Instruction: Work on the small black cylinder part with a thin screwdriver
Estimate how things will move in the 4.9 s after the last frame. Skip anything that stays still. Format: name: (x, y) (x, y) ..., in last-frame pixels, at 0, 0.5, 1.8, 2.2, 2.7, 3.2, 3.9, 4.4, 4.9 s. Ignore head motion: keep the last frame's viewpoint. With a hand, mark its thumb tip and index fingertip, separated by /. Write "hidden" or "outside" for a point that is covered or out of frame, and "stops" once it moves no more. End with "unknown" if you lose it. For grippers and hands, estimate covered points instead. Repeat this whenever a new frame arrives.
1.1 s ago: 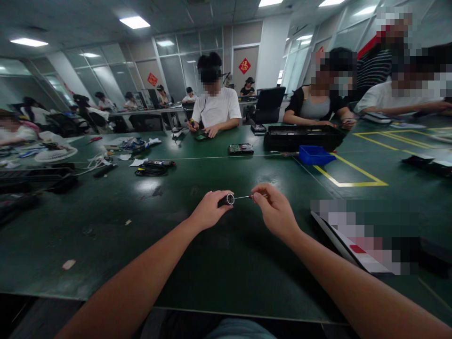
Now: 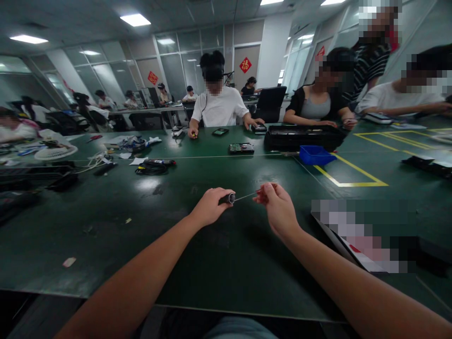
small black cylinder part: (227, 199) (228, 203) (224, 199) (227, 204) (185, 178) (114, 185) hidden hidden (83, 198)
thin red-handled screwdriver: (256, 193) (254, 193) (252, 197) (249, 199) stops
left hand: (232, 204)/(236, 195) (233, 208)/(237, 195) (231, 201)/(233, 196) (233, 208)/(231, 206) (188, 169)/(187, 169) (113, 178)/(115, 177) unknown
right hand: (264, 182)/(261, 188) (261, 185)/(257, 189) (256, 188)/(253, 193) (252, 191)/(250, 196) (253, 191)/(249, 196) (252, 191)/(248, 197) stops

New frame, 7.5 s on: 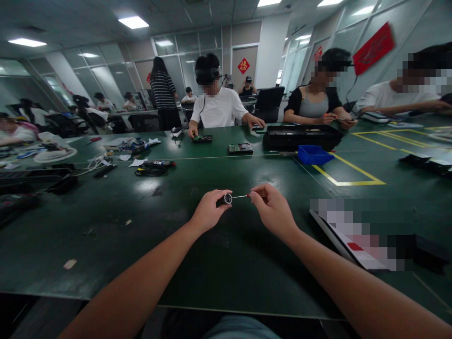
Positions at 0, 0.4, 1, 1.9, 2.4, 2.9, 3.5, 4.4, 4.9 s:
right hand: (251, 193)/(250, 196) (253, 191)/(247, 188) (254, 190)/(248, 191) (265, 182)/(259, 188) (259, 184)/(255, 188) (254, 189)/(253, 188) (257, 188)/(252, 188) (261, 183)/(257, 188) (260, 185)/(255, 190)

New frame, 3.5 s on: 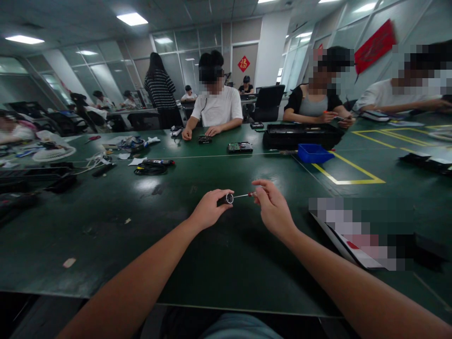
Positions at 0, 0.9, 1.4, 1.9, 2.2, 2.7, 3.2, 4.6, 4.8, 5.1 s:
small black cylinder part: (226, 199) (226, 199) (226, 200) (224, 197) (215, 188) (228, 201) (213, 194) hidden hidden hidden
left hand: (231, 205)/(235, 193) (230, 205)/(235, 194) (230, 207)/(235, 195) (230, 203)/(232, 191) (223, 189)/(221, 182) (233, 204)/(235, 201) (220, 196)/(220, 198) unknown

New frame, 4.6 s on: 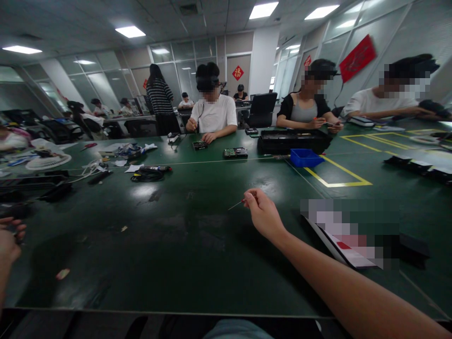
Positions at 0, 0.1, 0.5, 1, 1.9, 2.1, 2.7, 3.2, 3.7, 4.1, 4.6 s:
small black cylinder part: hidden hidden hidden (88, 194) (214, 199) (222, 202) stops

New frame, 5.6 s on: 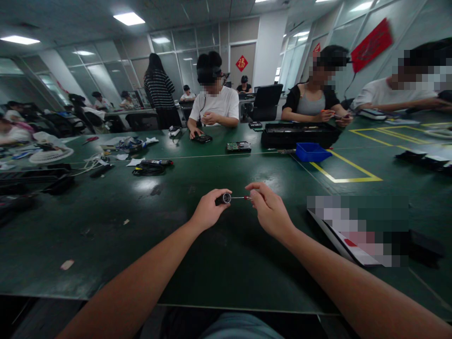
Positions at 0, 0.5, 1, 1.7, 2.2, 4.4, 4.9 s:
small black cylinder part: (223, 199) (226, 200) (223, 198) (249, 212) hidden hidden hidden
thin red-handled screwdriver: (247, 198) (252, 191) (256, 188) (258, 182) (257, 184) (250, 190) (249, 191)
small round metal insert: (227, 198) (230, 200) (260, 214) (260, 214) hidden hidden hidden
left hand: (228, 204)/(232, 193) (230, 203)/(236, 193) (228, 203)/(231, 193) (254, 213)/(259, 209) (256, 209)/(254, 211) unknown
right hand: (252, 190)/(245, 191) (262, 180)/(256, 186) (264, 180)/(259, 184) (268, 180)/(263, 179) (265, 182)/(261, 180) (255, 185)/(250, 187) (254, 186)/(249, 187)

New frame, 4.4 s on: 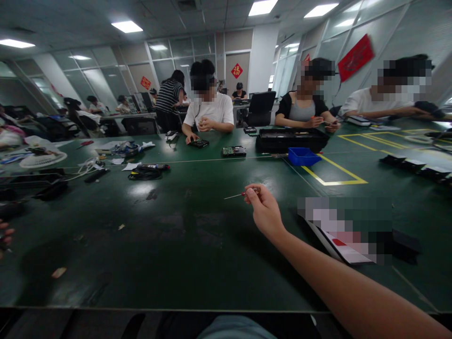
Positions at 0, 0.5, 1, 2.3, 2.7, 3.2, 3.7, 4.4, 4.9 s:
small black cylinder part: hidden hidden hidden (224, 209) (223, 206) (221, 202) stops
right hand: (248, 188)/(244, 190) (248, 189)/(243, 191) (247, 189)/(244, 191) (246, 189)/(243, 189) (244, 190)/(245, 199) (254, 188)/(249, 187) (251, 189)/(248, 187) (251, 188)/(247, 189) (241, 192)/(247, 200)

